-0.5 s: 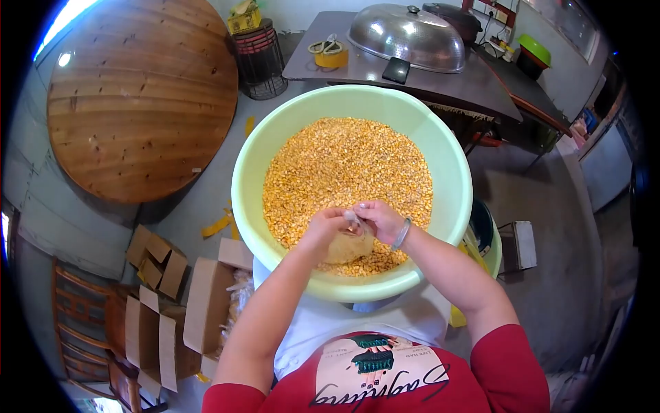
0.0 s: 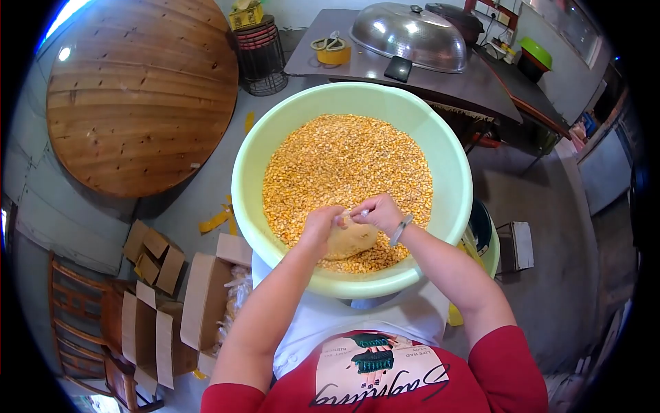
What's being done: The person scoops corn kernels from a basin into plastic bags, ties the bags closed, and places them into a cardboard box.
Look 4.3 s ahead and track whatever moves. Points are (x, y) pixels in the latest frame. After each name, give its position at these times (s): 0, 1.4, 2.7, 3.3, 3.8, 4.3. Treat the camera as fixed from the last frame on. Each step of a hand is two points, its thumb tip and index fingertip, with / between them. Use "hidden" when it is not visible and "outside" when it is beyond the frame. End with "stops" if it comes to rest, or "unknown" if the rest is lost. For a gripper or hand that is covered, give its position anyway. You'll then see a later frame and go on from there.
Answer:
clear plastic bag of corn kernels: (350, 239) (347, 241) (361, 242) (354, 228) (196, 202) (213, 273)
left hand: (340, 214)/(344, 213) (319, 215)/(320, 215) (369, 240)/(361, 229) (350, 217)/(349, 217) (177, 172)/(183, 175) (195, 266)/(199, 265)
right hand: (355, 220)/(352, 215) (364, 220)/(365, 225) (356, 205)/(359, 214) (377, 178)/(370, 181) (373, 185)/(367, 191) (366, 190)/(361, 199)

